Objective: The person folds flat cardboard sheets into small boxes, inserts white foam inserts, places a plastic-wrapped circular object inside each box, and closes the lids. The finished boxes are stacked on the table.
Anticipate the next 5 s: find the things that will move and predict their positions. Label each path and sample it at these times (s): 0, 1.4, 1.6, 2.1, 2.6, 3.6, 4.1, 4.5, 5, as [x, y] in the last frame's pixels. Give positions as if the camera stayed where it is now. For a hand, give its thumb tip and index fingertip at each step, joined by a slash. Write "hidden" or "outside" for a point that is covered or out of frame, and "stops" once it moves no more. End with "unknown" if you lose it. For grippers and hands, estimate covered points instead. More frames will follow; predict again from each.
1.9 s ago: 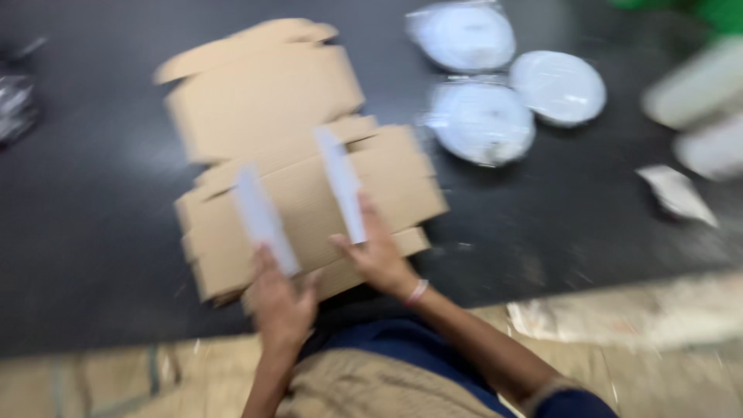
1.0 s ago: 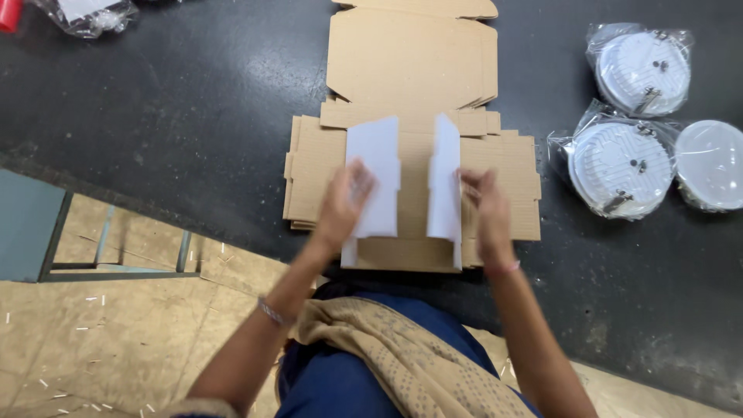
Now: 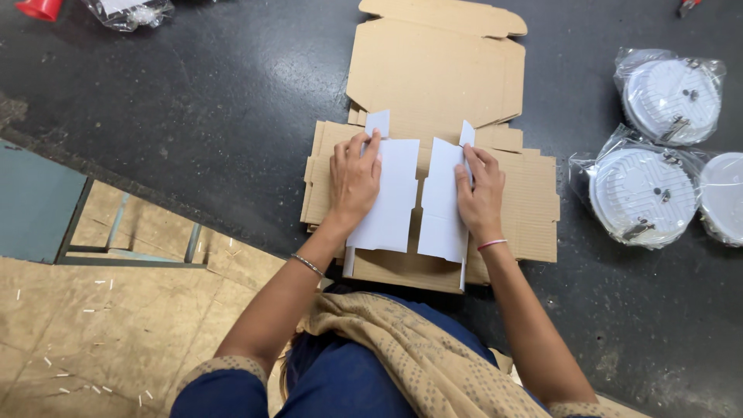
white and brown cardboard box: [424, 157] [414, 192] [414, 192] [401, 195] [413, 182] [420, 172] [431, 175] [428, 174] [436, 170]
left hand: [380, 161]/[378, 134] [255, 225]/[276, 223] [338, 289]/[336, 270] [395, 269]/[387, 243] [428, 260]/[436, 244] [239, 181]/[296, 177] [340, 115]/[371, 111] [341, 129]/[372, 143] [374, 158]/[363, 135]
right hand: [459, 169]/[466, 146] [567, 253]/[536, 247] [482, 286]/[482, 276] [419, 311]/[428, 280] [413, 317]/[424, 282] [433, 261]/[415, 251] [455, 270]/[433, 259] [448, 273]/[427, 261] [462, 263]/[422, 243]

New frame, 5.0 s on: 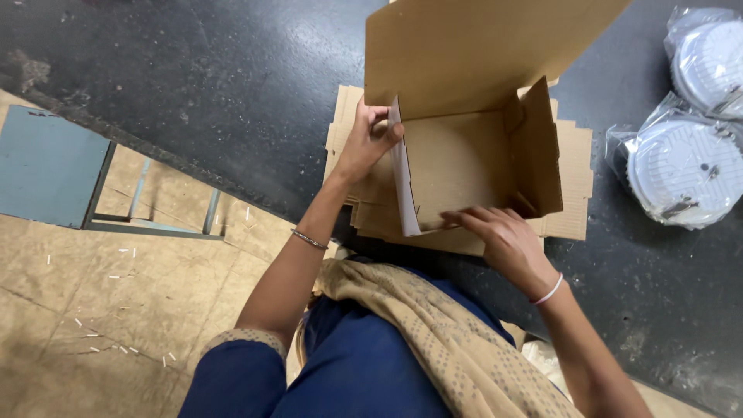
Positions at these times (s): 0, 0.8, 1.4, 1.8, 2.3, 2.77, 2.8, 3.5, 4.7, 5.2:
white and brown cardboard box: [464, 139] [467, 138] [463, 139] [470, 139] [464, 138] [434, 134] [434, 137] [437, 135] [429, 141] [428, 130]
left hand: [401, 125]/[388, 102] [423, 129]/[406, 122] [413, 131]/[387, 102] [419, 130]/[388, 103] [409, 130]/[387, 103] [425, 226]/[426, 192] [425, 223]/[431, 189] [425, 220]/[442, 190] [408, 207]/[411, 197] [399, 199]/[398, 196]
right hand: [490, 236]/[449, 214] [461, 235]/[430, 219] [431, 230]/[438, 200] [428, 235]/[449, 191] [399, 230]/[425, 197] [437, 232]/[440, 198] [438, 232]/[441, 196] [444, 229]/[430, 177] [433, 224]/[437, 215] [427, 221]/[427, 214]

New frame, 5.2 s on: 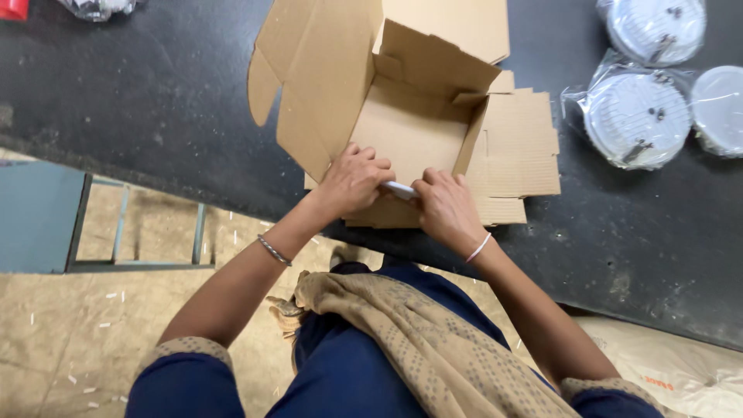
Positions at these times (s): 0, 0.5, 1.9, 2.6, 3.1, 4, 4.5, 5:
white and brown cardboard box: [401, 116] [412, 100] [452, 115] [447, 103] [432, 116] [361, 105] [364, 109] [394, 117]
plastic-wrapped round white light: [636, 118] [636, 118] [636, 118] [636, 118] [636, 118] [636, 118] [614, 118] [506, 128]
left hand: [383, 186]/[382, 183] [409, 163]/[405, 132] [416, 199]/[403, 193] [414, 175]/[418, 153] [419, 184]/[406, 178] [440, 172]/[418, 125] [384, 205]/[379, 172] [348, 181]/[342, 158]
right hand: [413, 201]/[413, 194] [517, 114]/[493, 85] [497, 183]/[472, 177] [477, 159]/[457, 136] [422, 185]/[431, 164] [447, 150]/[461, 124] [569, 163]/[588, 135] [554, 160]/[548, 114]

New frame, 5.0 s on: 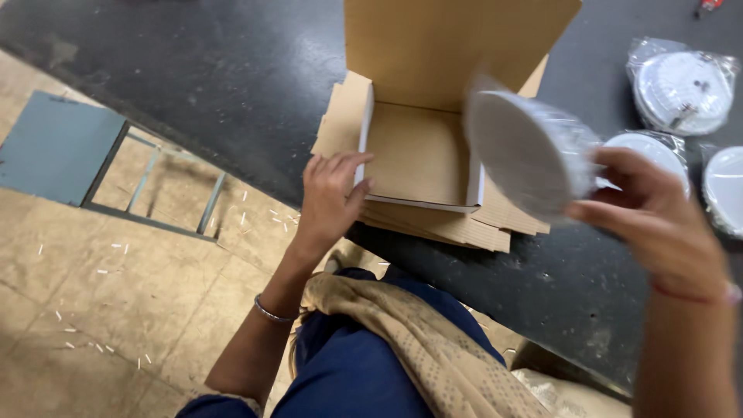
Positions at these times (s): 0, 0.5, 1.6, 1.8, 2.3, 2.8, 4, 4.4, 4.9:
white and brown cardboard box: [427, 134] [430, 103] [434, 142] [426, 158] [421, 147] [443, 69] [450, 56] stops
plastic-wrapped round white light: [532, 151] [411, 147] [418, 180] hidden hidden hidden hidden hidden hidden
left hand: [369, 182]/[368, 158] [328, 163]/[320, 141] [355, 122]/[373, 106] [364, 178]/[366, 156] [369, 201]/[367, 153] [396, 19]/outside outside outside [390, 35]/outside
right hand: [574, 204]/[577, 160] [434, 178]/[439, 156] [525, 150]/[512, 128] [493, 198]/[486, 168] [462, 220]/[475, 170] [521, 57]/[559, 13] [549, 30]/[552, 11] [545, 37]/[553, 16] [513, 80]/[552, 26]

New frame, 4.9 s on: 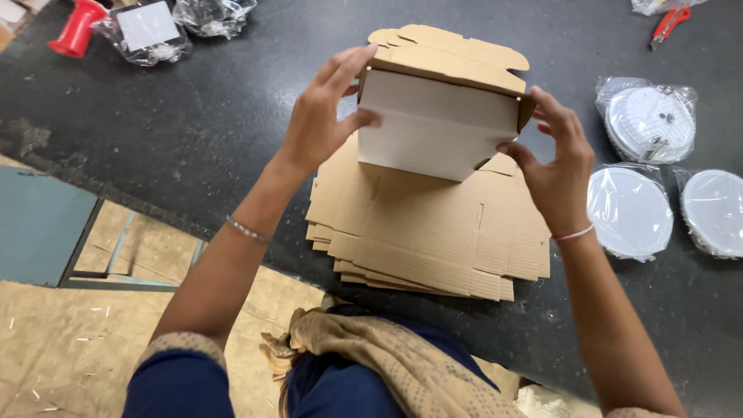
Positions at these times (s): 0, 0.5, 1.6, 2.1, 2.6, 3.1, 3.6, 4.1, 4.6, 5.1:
white and brown cardboard box: [439, 122] [434, 118] [440, 126] [425, 187] [334, 175] [199, 138] stops
white and brown cardboard box blank: [430, 211] [430, 211] [430, 211] [430, 211] [430, 211] [430, 211] [432, 184] [436, 194] [433, 185] [440, 176]
left hand: [381, 108]/[375, 49] [375, 105]/[372, 82] [441, 58]/[431, 24] [346, 140]/[347, 93] [304, 241]/[312, 224] [175, 164]/[165, 167] [319, 215]/[294, 188] [322, 225]/[307, 204] [362, 238]/[354, 209] [418, 239]/[396, 187]
right hand: [502, 138]/[535, 91] [509, 134]/[516, 120] [476, 304]/[473, 301] [520, 199]/[469, 194] [391, 232]/[397, 194] [396, 263]/[387, 248] [514, 272]/[542, 258] [572, 267]/[577, 250] [517, 255]/[523, 237] [430, 236]/[477, 197]

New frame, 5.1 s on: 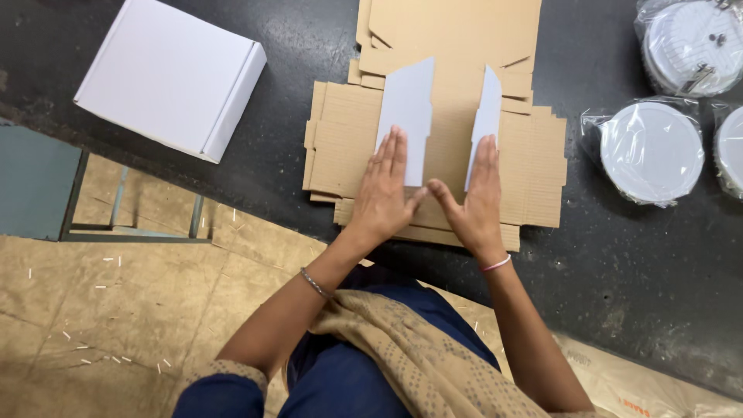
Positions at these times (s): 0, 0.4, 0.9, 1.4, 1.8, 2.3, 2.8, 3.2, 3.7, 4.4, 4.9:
white and brown cardboard box blank: [447, 116] [443, 96] [443, 109] [442, 104] [439, 106] [441, 107] [440, 116] [440, 132] [435, 143] [449, 121] [455, 107]
left hand: [421, 186]/[397, 129] [431, 201]/[416, 147] [386, 81]/[395, 90] [394, 90]/[375, 72] [404, 112]/[402, 84] [411, 78]/[407, 85] [365, 46]/[376, 79] [282, 155]/[297, 160] [386, 246]/[392, 218] [373, 214]/[363, 174] [294, 103]/[331, 102]
right hand: [435, 183]/[487, 139] [414, 192]/[447, 154] [523, 108]/[508, 107] [491, 122]/[501, 108] [484, 125]/[501, 100] [484, 101]/[484, 102] [535, 86]/[504, 101] [586, 208]/[558, 206] [436, 258]/[446, 237] [437, 222]/[428, 205] [443, 209]/[435, 200]

